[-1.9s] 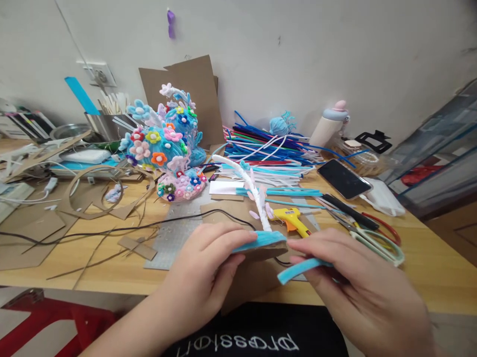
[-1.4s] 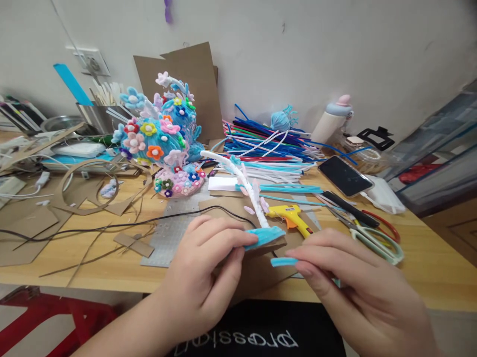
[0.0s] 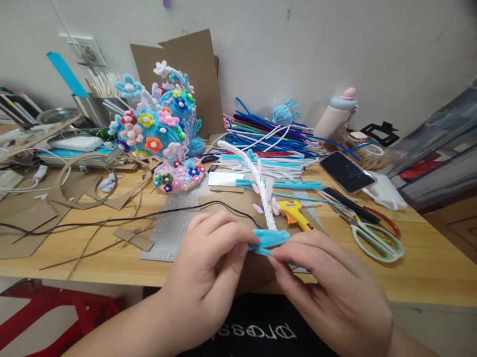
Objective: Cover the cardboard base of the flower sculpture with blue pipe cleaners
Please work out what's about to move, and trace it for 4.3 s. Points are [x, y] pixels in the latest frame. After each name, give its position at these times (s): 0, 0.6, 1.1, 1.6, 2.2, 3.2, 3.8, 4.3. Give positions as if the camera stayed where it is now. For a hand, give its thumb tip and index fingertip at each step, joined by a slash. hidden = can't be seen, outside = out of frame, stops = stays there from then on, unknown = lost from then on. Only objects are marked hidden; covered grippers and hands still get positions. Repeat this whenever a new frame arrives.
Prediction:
flower sculpture with white stem and blue oval base: [267, 238] [269, 238] [267, 239] [265, 240] [266, 243] [265, 242] [261, 243] [256, 242]
light blue pipe cleaner: [267, 253] [266, 251] [285, 258] [288, 260] [288, 252] [290, 250] [284, 250] [277, 251]
left hand: [241, 243]/[261, 249] [247, 253]/[263, 252] [248, 252]/[260, 253] [237, 251]/[251, 252] [236, 252]/[251, 253] [237, 250]/[252, 255] [237, 251]/[252, 257] [239, 253]/[254, 256]
right hand: [275, 255]/[270, 259] [275, 256]/[270, 260] [283, 258]/[278, 255] [302, 262]/[298, 269] [297, 248]/[299, 261] [292, 245]/[291, 247] [275, 248]/[270, 240] [270, 253]/[265, 245]

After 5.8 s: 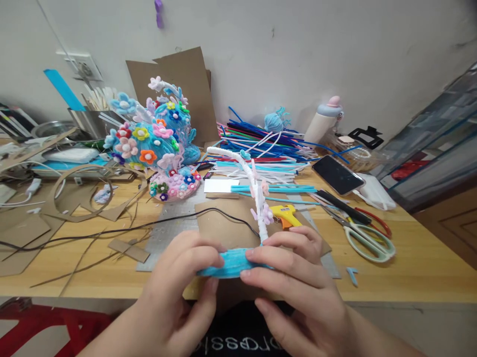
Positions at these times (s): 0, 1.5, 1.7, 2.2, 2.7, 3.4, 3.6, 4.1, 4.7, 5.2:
flower sculpture with white stem and blue oval base: [236, 259] [229, 263] stops
light blue pipe cleaner: [253, 267] [264, 276] [249, 283] [256, 275] [258, 269] [264, 274] [262, 271] [261, 267] [260, 270] [265, 268]
left hand: [206, 278]/[228, 269] [172, 287]/[199, 299] [176, 288]/[198, 301] unknown
right hand: [265, 293]/[245, 283] [262, 273]/[274, 277] [263, 287]/[258, 289] [270, 284]/[249, 285] [271, 282]/[254, 285] [272, 272]/[281, 280] [270, 267]/[278, 275] [266, 265]/[274, 269] [255, 272]/[251, 268] [254, 273]/[254, 272]

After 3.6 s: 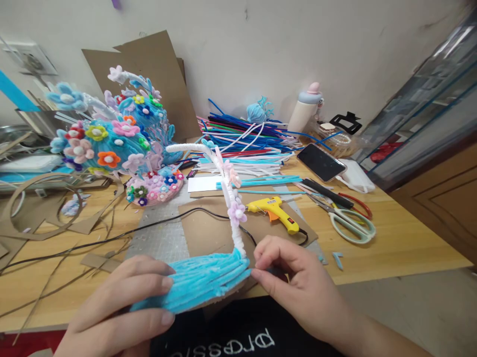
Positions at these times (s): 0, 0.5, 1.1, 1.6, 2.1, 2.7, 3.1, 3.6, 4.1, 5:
flower sculpture with white stem and blue oval base: [209, 274] [208, 274] [204, 275] [205, 276] [207, 277] [209, 280] [210, 275] [208, 289] [204, 296] [209, 270]
light blue pipe cleaner: [244, 275] [244, 270] [241, 275] [246, 272] [246, 273] [245, 276] [238, 279] [246, 288] [244, 307] [241, 266]
left hand: [141, 310]/[167, 321] [140, 312]/[167, 323] [145, 314]/[171, 323] [149, 315]/[178, 323] [152, 316]/[187, 322] [157, 320]/[194, 325] [167, 308]/[197, 305] [183, 322]/[194, 301] outside/[175, 337] [206, 291]/[204, 264]
right hand: [254, 269]/[261, 277] [250, 266]/[258, 270] [234, 279]/[229, 277] [234, 279]/[233, 280] [229, 284]/[228, 279] [232, 289]/[226, 280] [226, 293]/[216, 277] [231, 307]/[224, 272] [238, 324]/[238, 304] [235, 276]/[222, 262]

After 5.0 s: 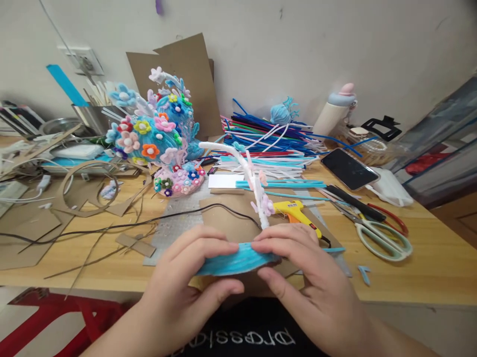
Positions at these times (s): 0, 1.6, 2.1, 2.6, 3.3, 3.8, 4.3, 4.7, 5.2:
flower sculpture with white stem and blue oval base: [238, 258] [242, 261] [241, 265] [244, 263] [256, 257] [256, 259] [254, 256] stops
light blue pipe cleaner: [271, 259] [281, 280] [274, 283] [275, 280] [289, 270] [284, 278] [281, 269] stops
right hand: [262, 267]/[252, 252] [270, 267]/[265, 269] [266, 271]/[259, 271] [267, 272]/[257, 270] [284, 270]/[282, 248] [286, 270]/[278, 255] stops

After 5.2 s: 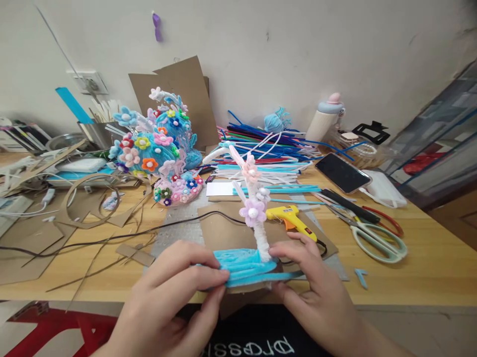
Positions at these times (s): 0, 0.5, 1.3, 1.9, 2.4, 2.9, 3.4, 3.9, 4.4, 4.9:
light blue pipe cleaner: [271, 277] [270, 279] [269, 279] [272, 280] [273, 290] [267, 281] [257, 280] [253, 281] [264, 279] [275, 279]
left hand: [212, 278]/[228, 281] [213, 277]/[222, 286] [212, 282]/[226, 280] [224, 288]/[225, 286] [222, 295]/[247, 297] [216, 294]/[243, 301] [231, 276]/[234, 289] [228, 272]/[227, 282] [218, 291]/[242, 290] [207, 286]/[228, 289]
right hand: [280, 272]/[269, 258] [277, 272]/[268, 260] [278, 272]/[270, 260] [282, 289]/[275, 277] [295, 296]/[283, 302] [271, 276]/[278, 286] [262, 278]/[271, 285] [260, 278]/[270, 285] [275, 264]/[278, 270] [347, 245]/[349, 251]

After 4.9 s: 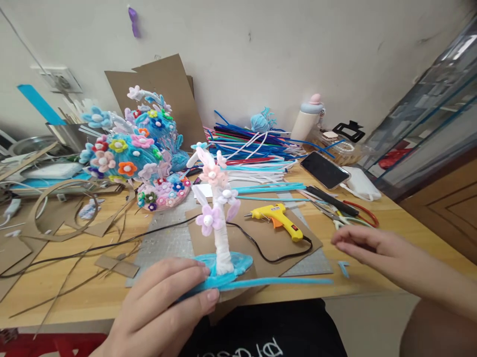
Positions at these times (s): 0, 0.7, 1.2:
flower sculpture with white stem and blue oval base: [222, 268] [213, 278] [203, 286]
light blue pipe cleaner: [261, 282] [261, 299] [255, 327]
yellow hot glue gun: [277, 216] [341, 208] [283, 282]
left hand: [192, 296]/[213, 298] [180, 320]/[203, 320] [164, 321]/[182, 331]
right hand: [330, 241]/[332, 246] [312, 222]/[317, 221] [277, 324]/[259, 278]

